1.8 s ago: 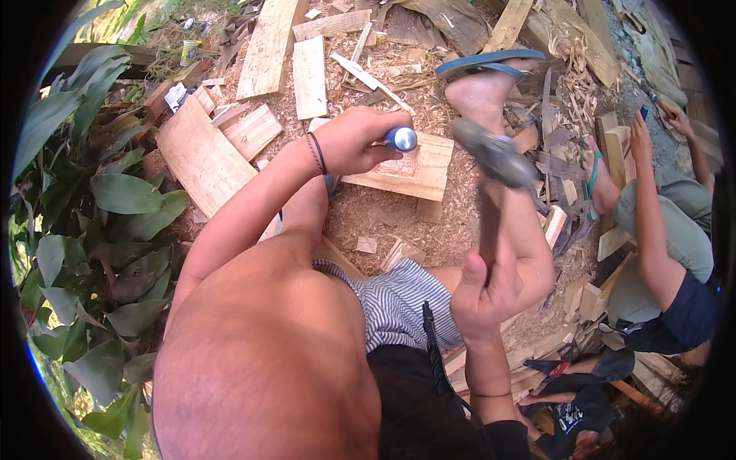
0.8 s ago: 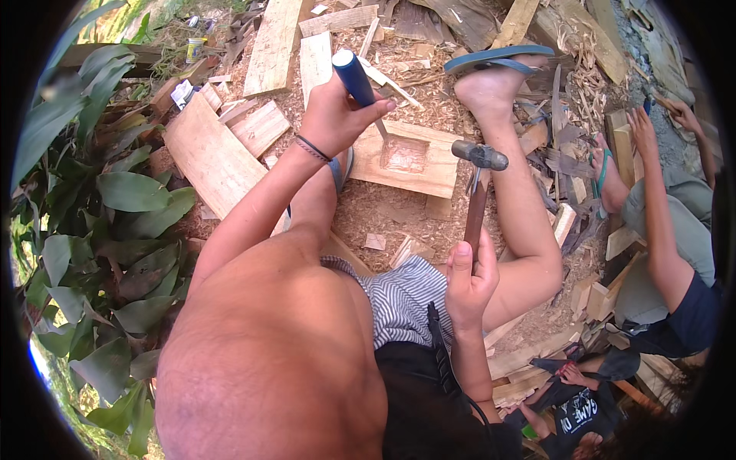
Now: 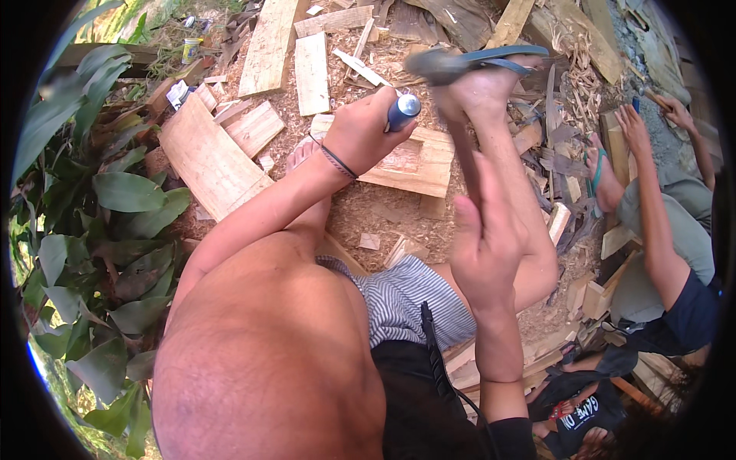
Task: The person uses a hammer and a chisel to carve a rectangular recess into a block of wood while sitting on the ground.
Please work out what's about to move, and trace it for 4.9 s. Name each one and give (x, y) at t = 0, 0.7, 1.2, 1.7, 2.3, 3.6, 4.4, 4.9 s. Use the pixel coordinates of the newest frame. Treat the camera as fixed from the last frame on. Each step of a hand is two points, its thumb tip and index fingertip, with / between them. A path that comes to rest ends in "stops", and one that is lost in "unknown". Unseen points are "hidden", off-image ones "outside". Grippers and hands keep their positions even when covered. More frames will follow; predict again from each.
blue-handled chisel: (400, 115) (319, 120) (399, 131) (403, 122) (316, 122) (325, 125) (398, 145) (382, 132)
hammer with a wooden handle: (462, 140) (473, 191) (477, 175) (541, 211) (492, 189) (476, 188) (509, 188) (426, 196)
left hand: (411, 127)/(394, 109) (333, 108)/(322, 112) (409, 136)/(392, 121) (412, 134)/(400, 114) (324, 106)/(324, 114) (345, 114)/(331, 119) (408, 151)/(394, 141) (397, 142)/(385, 131)
right hand: (452, 200)/(468, 159) (462, 228)/(469, 201) (467, 227)/(477, 197) (479, 234)/(504, 197) (480, 233)/(482, 204) (460, 229)/(464, 202) (479, 242)/(493, 211) (440, 237)/(451, 205)

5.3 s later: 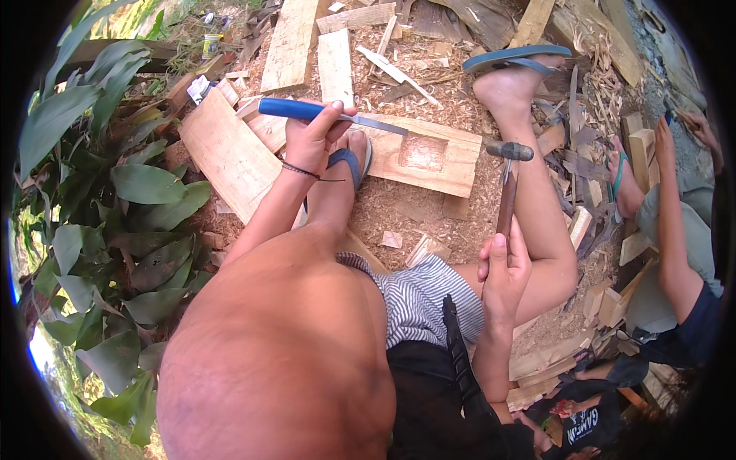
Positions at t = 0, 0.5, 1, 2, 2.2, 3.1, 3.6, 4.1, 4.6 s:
blue-handled chisel: (331, 115) (403, 139) (421, 150) (386, 90) (400, 115) (396, 81) (407, 108) (425, 121) (392, 88)
hammer with a wooden handle: (507, 197) (491, 203) (522, 217) (504, 207) (488, 206) (529, 184) (506, 191) (439, 206) (539, 202)
left hand: (343, 105)/(336, 107) (418, 153)/(420, 137) (413, 155)/(429, 147) (401, 108)/(395, 93) (414, 138)/(413, 127) (415, 103)/(408, 93) (422, 135)/(422, 119) (430, 141)/(430, 124) (412, 104)/(404, 91)
right hand: (498, 232)/(505, 207) (480, 242)/(491, 214) (480, 256)/(497, 219) (487, 258)/(496, 225) (475, 260)/(492, 224) (506, 233)/(513, 200) (487, 242)/(496, 211) (455, 261)/(472, 218) (505, 252)/(521, 214)

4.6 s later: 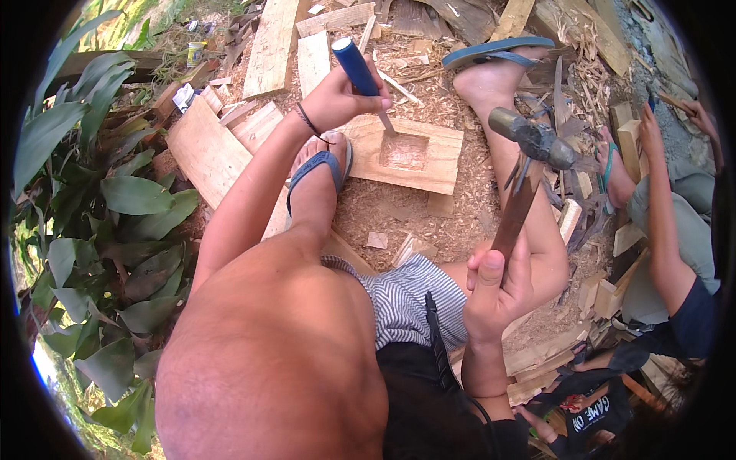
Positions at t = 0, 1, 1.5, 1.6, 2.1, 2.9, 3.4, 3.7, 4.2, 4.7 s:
blue-handled chisel: (368, 89) (410, 125) (374, 99) (374, 104) (402, 149) (350, 88) (374, 109) (398, 138) (388, 119) (387, 115)
hammer with a wooden handle: (520, 198) (476, 213) (468, 225) (462, 222) (452, 221) (471, 224) (475, 205) (458, 206) (447, 185) (451, 186)
left hand: (388, 104)/(380, 91) (418, 142)/(415, 125) (395, 113)/(387, 101) (398, 125)/(394, 114) (408, 159)/(413, 145) (370, 90)/(354, 81) (400, 125)/(389, 110) (414, 144)/(412, 132) (406, 131)/(400, 125) (421, 129)/(409, 122)
right hand: (486, 251)/(503, 210) (469, 260)/(488, 221) (454, 266)/(463, 234) (452, 257)/(463, 224) (452, 264)/(472, 230) (460, 262)/(468, 234) (462, 243)/(469, 215) (460, 247)/(473, 216) (455, 236)/(468, 199) (455, 220)/(464, 195)

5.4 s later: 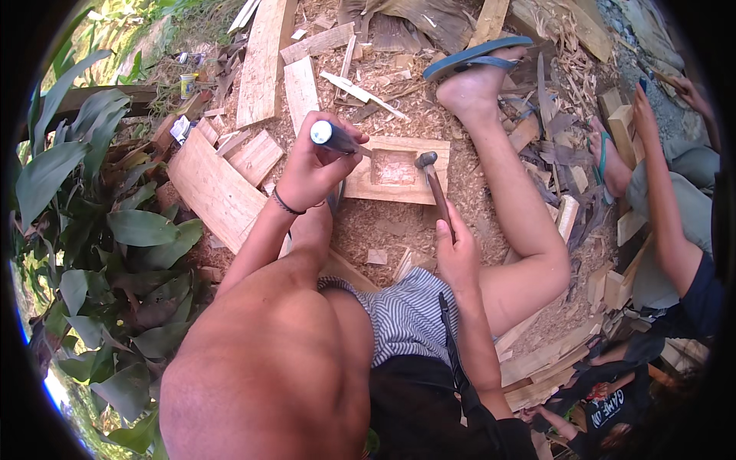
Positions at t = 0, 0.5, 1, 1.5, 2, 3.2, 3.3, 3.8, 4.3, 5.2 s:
blue-handled chisel: (344, 141) (345, 136) (363, 134) (367, 156) (389, 169) (326, 136) (338, 134) (367, 147) (367, 153) (434, 151)
hammer with a wooden handle: (437, 193) (451, 195) (450, 191) (449, 190) (447, 193) (495, 208) (487, 205) (486, 212) (479, 211) (490, 223)
left hand: (356, 157)/(344, 127) (371, 152)/(361, 131) (386, 145)/(376, 128) (383, 168)/(379, 161) (411, 179)/(412, 172) (335, 137)/(325, 125) (351, 142)/(341, 127) (383, 160)/(377, 149) (380, 166)/(381, 158) (435, 166)/(442, 155)
right hand: (442, 223)/(448, 199) (450, 223)/(456, 202) (452, 217)/(456, 199) (450, 219)/(455, 198) (451, 221)/(455, 200) (489, 241)/(485, 221) (481, 241)/(478, 219) (480, 245)/(480, 222) (472, 245)/(474, 221) (494, 277)/(521, 232)

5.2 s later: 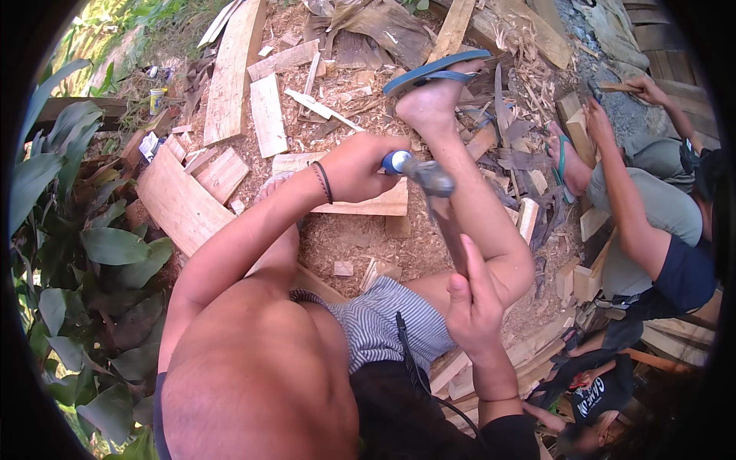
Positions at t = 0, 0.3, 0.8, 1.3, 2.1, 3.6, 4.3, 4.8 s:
blue-handled chisel: (392, 163) (361, 140) (311, 152) (340, 173) (357, 189) (334, 154) (351, 150) (327, 119)
hammer with a wooden handle: (447, 228) (471, 211) (436, 227) (448, 219) (423, 234) (411, 209) (450, 194) (395, 199)
left hand: (394, 178)/(400, 167) (380, 151)/(372, 143) (318, 147)/(309, 141) (344, 188)/(350, 180) (380, 208)/(383, 199) (357, 162)/(338, 158) (364, 163)/(356, 151) (348, 90)/(333, 93)
right hand: (456, 277)/(478, 234) (467, 256)/(474, 223) (435, 266)/(436, 241) (444, 257)/(445, 234) (436, 281)/(454, 239) (423, 247)/(427, 220) (429, 234)/(439, 206) (400, 233)/(407, 207)

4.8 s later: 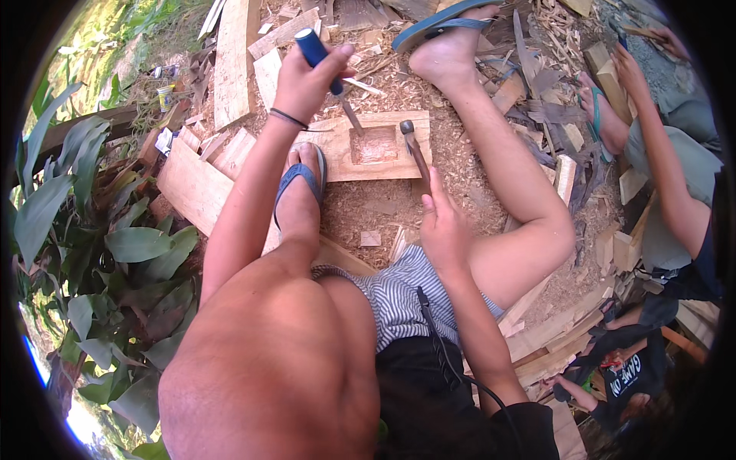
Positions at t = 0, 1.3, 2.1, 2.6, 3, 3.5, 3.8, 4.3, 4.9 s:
blue-handled chisel: (333, 83) (384, 130) (290, 89) (321, 108) (345, 114) (352, 112) (292, 124) (352, 126) (375, 122)
hammer with a wooden handle: (420, 161) (496, 225) (421, 157) (424, 158) (423, 159) (468, 130) (455, 130) (429, 154) (429, 152)
left hand: (349, 49)/(337, 55) (390, 144)/(397, 124) (299, 76)/(286, 67) (348, 106)/(328, 103) (368, 114)/(350, 107) (371, 115)/(351, 107) (296, 108)/(289, 111) (375, 129)/(350, 121) (384, 124)/(368, 110)
right hand: (428, 198)/(434, 169) (453, 239)/(467, 197) (429, 191)/(435, 166) (431, 191)/(436, 166) (435, 195)/(436, 166) (460, 199)/(476, 143) (454, 178)/(454, 141) (437, 198)/(439, 167) (458, 200)/(479, 155)

